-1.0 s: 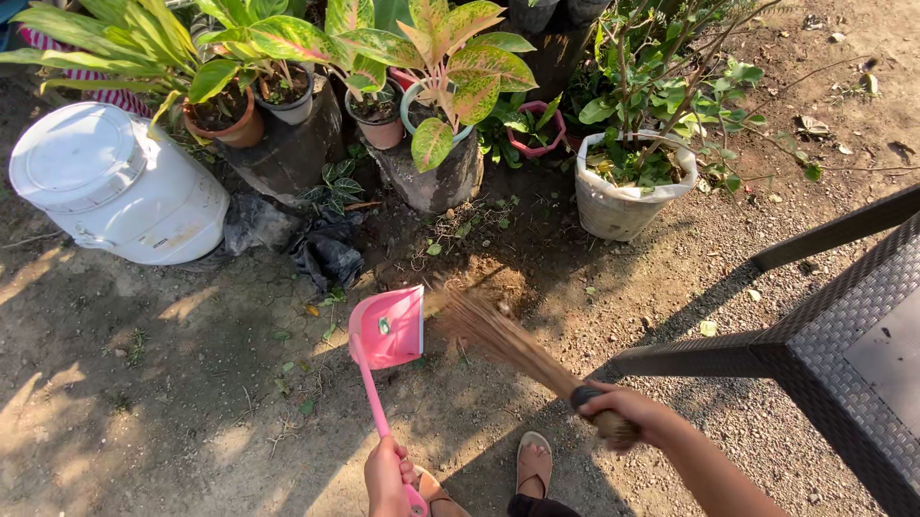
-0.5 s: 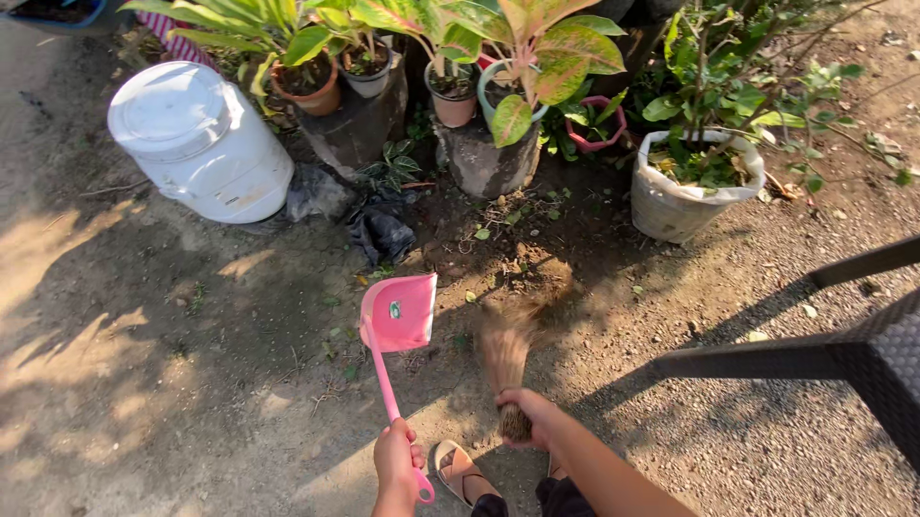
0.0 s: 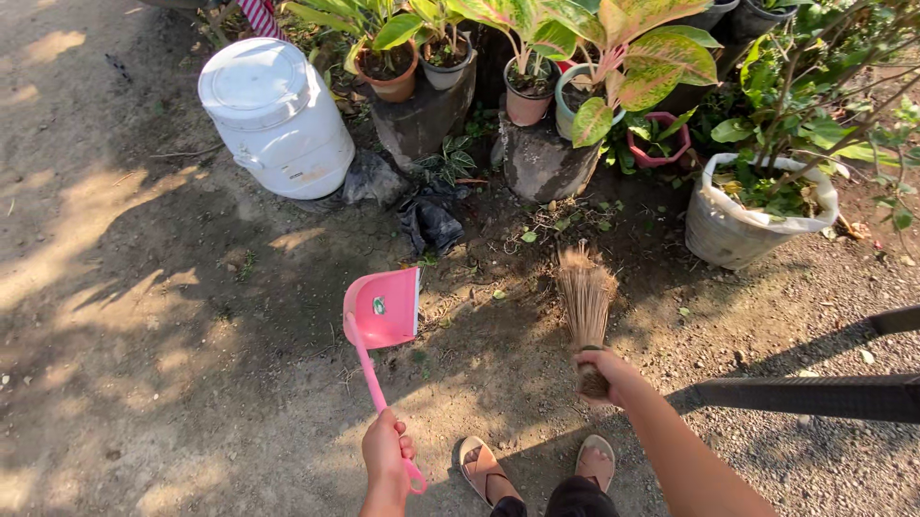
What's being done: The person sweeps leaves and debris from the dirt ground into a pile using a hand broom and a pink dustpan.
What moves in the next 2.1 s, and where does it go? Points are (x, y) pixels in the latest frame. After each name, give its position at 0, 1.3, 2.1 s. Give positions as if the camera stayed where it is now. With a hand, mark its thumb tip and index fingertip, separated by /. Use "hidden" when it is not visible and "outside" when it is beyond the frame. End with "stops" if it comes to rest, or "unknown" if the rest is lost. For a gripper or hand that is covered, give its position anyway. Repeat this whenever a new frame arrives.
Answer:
pink long-handled dustpan: (378, 317) (413, 276) (458, 248)
brown stick hand broom: (588, 317) (624, 251) (652, 223)
left hand: (390, 412)/(394, 422) (440, 347)/(444, 351) (482, 320)/(491, 327)
right hand: (575, 357)/(586, 352) (644, 274)/(649, 284) (689, 255)/(686, 252)

